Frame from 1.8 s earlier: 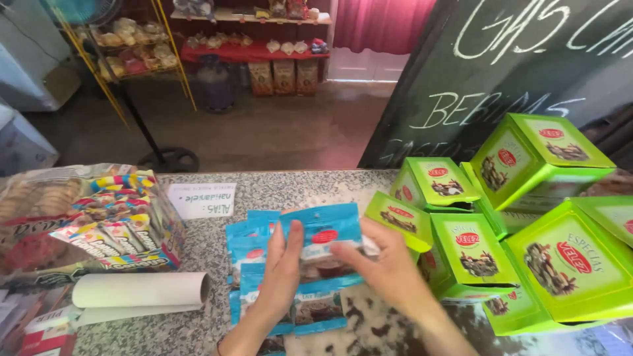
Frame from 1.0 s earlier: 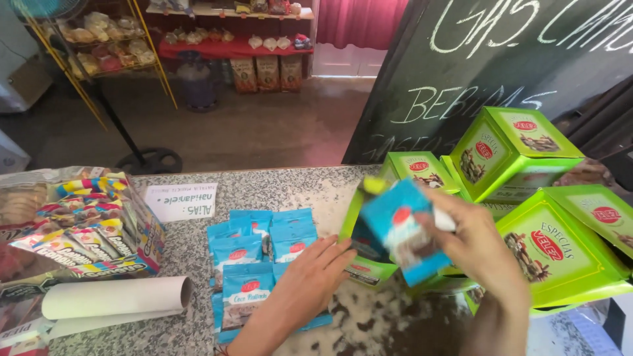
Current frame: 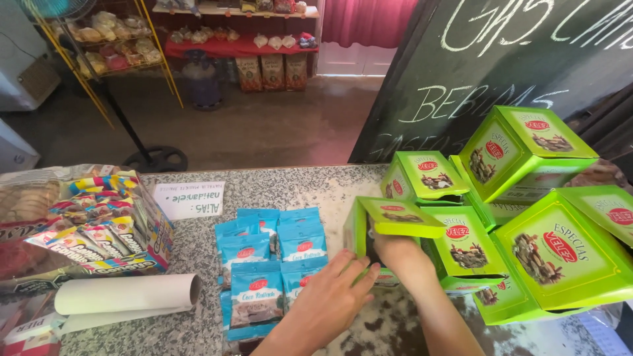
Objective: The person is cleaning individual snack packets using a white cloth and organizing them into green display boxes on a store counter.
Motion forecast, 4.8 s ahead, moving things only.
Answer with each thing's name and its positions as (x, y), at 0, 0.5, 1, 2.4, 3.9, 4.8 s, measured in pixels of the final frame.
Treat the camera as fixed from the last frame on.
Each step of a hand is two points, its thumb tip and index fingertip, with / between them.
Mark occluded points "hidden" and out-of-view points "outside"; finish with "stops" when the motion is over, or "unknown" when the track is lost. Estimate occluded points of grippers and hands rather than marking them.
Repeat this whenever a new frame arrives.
blue snack packet: (256, 294) (256, 294) (254, 309) (251, 222) (282, 222) (294, 244)
white cloth: (372, 229) (363, 241) (348, 246) (289, 226) (308, 202) (315, 192)
left hand: (372, 298)/(377, 267) (289, 262)/(306, 256) (255, 274)/(244, 239) (263, 213)/(308, 215) (259, 208)/(294, 202) (256, 219)/(266, 219)
right hand: (378, 233)/(378, 217) (403, 273)/(366, 258) (386, 271)/(341, 261) (316, 253)/(281, 238) (332, 249)/(294, 215) (301, 240)/(305, 195)

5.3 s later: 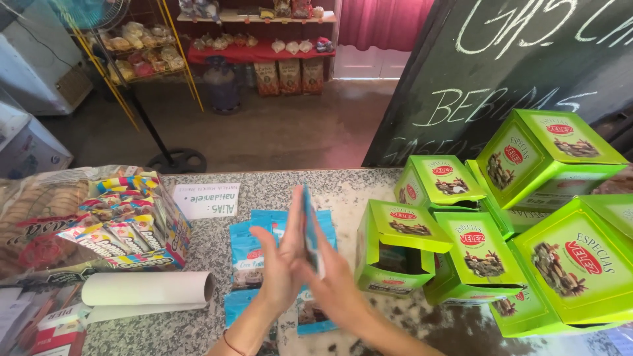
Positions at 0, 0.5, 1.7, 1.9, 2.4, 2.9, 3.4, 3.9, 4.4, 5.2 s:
blue snack packet: (309, 229) (312, 221) (280, 206) (284, 202) (290, 213) (317, 227) (310, 237) (304, 235) (366, 330) (404, 239)
white cloth: (319, 259) (350, 234) (316, 208) (293, 223) (315, 202) (300, 213) (331, 194) (377, 283) (430, 351) (428, 259)
left hand: (253, 230)/(299, 188) (309, 219)/(294, 227) (265, 203)/(312, 202) (264, 206)/(305, 216) (280, 207)/(314, 202) (264, 213)/(309, 211) (305, 217)/(276, 226) (278, 206)/(256, 218) (300, 212)/(325, 213) (291, 208)/(312, 209)
right hand: (287, 258)/(309, 203) (322, 232)/(319, 218) (333, 241)/(308, 213) (328, 264)/(288, 236) (340, 242)/(308, 208) (300, 259)/(284, 229) (337, 226)/(331, 187) (370, 242)/(359, 232) (367, 329)/(364, 337) (418, 226)/(406, 232)

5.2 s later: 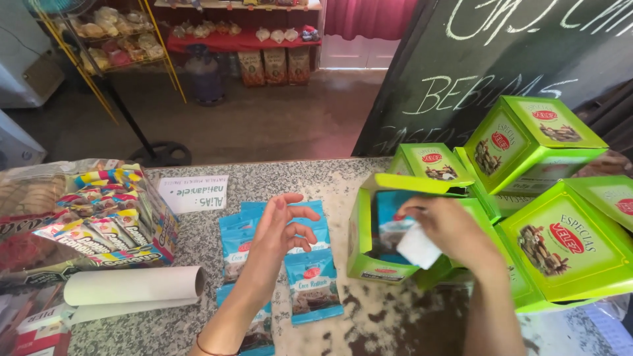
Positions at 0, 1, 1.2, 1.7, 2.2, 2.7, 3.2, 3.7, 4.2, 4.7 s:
blue snack packet: (252, 321) (252, 321) (248, 323) (255, 324) (283, 251) (285, 247) (272, 217) (251, 214) (258, 215) (286, 202)
white cloth: (419, 246) (366, 260) (360, 256) (350, 222) (305, 214) (324, 260) (329, 198) (273, 245) (312, 191) (282, 231)
left hand: (283, 199)/(304, 199) (260, 288)/(259, 273) (260, 281)/(266, 274) (247, 282)/(256, 283) (280, 234)/(284, 235) (273, 206)/(267, 168) (263, 197)/(244, 225) (235, 195)/(284, 179) (243, 198)/(284, 183) (254, 203)/(307, 198)
right hand: (410, 214)/(398, 220) (370, 260)/(350, 249) (374, 257)/(351, 256) (374, 238)/(358, 245) (314, 222)/(300, 213) (308, 227)/(302, 242) (333, 214)/(337, 198) (307, 262)/(271, 258) (329, 222)/(313, 197) (320, 252)/(286, 229)

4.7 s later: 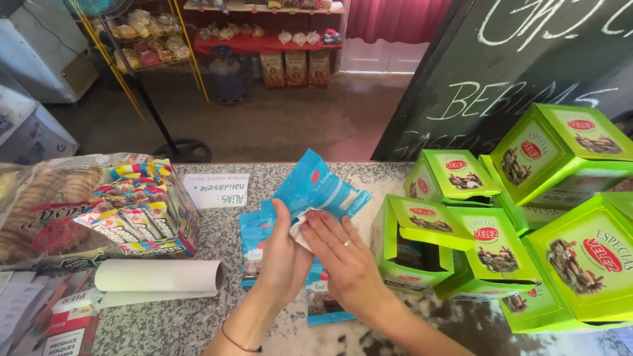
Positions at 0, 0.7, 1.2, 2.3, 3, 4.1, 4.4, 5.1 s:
blue snack packet: (316, 198) (327, 210) (337, 217) (329, 225) (286, 199) (305, 206) (310, 204) (330, 224)
white cloth: (302, 229) (307, 219) (304, 212) (369, 226) (300, 221) (327, 200) (301, 224) (346, 192)
left hand: (277, 200)/(328, 198) (284, 205)/(333, 203) (281, 205)/(333, 190) (323, 211)/(294, 184) (260, 190)/(297, 181) (286, 200)/(274, 214) (282, 198)/(327, 202) (334, 217)/(315, 236)
right hand: (338, 252)/(306, 228) (338, 250)/(308, 229) (325, 255)/(300, 231) (343, 221)/(341, 206) (345, 262)/(309, 230) (336, 234)/(327, 196) (312, 256)/(300, 227) (326, 238)/(349, 187)

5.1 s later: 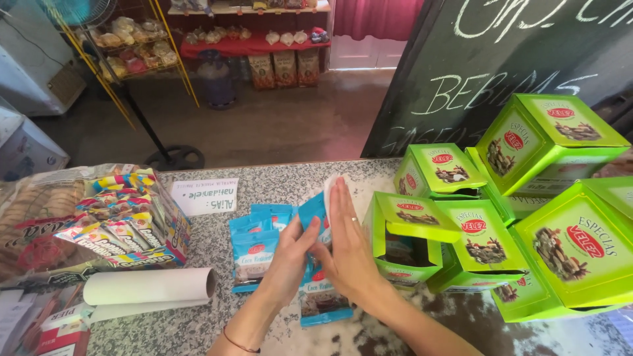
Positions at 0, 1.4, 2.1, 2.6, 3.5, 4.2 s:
blue snack packet: (316, 225) (417, 327) (402, 238) (398, 239) hidden hidden
blue snack packet: (323, 297) (323, 297) (323, 297) (325, 289) (313, 237) (312, 222)
white cloth: (331, 193) (444, 326) (434, 261) (434, 270) (382, 201) (346, 266)
left hand: (320, 219)/(303, 239) (317, 221)/(327, 216) (320, 218)/(322, 208) (325, 277)/(316, 250) (305, 247)/(286, 203) (314, 217)/(298, 195)
right hand: (314, 240)/(334, 188) (414, 316)/(407, 311) (404, 232)/(413, 241) (405, 255)/(411, 218) (396, 211)/(382, 176) (334, 245)/(330, 228)

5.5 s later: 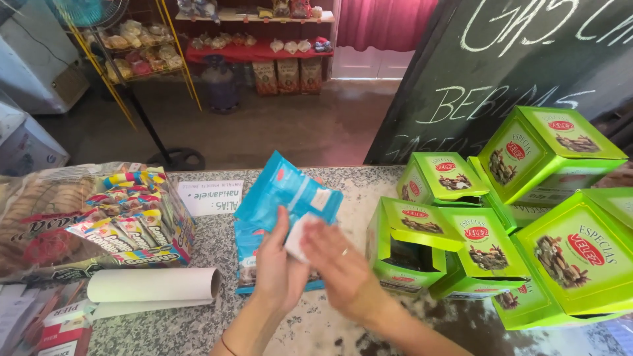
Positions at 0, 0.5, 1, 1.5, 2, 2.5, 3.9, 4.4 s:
blue snack packet: (290, 201) (298, 206) (302, 203) (324, 210) (311, 228) (324, 229) (325, 238) (298, 211)
white cloth: (301, 237) (332, 202) (321, 210) (304, 236) (315, 215) (310, 209) (365, 230) (339, 200)
left hand: (282, 208)/(312, 215) (295, 208)/(317, 194) (299, 207)/(335, 197) (278, 217)/(346, 219) (284, 213)/(323, 196) (274, 221)/(308, 212) (327, 233)/(299, 222) (285, 202)/(264, 228)
right hand: (328, 259)/(305, 243) (346, 227)/(335, 204) (352, 230)/(327, 211) (333, 258)/(302, 238) (336, 244)/(316, 218) (297, 282)/(311, 211) (335, 235)/(344, 218) (351, 231)/(349, 197)

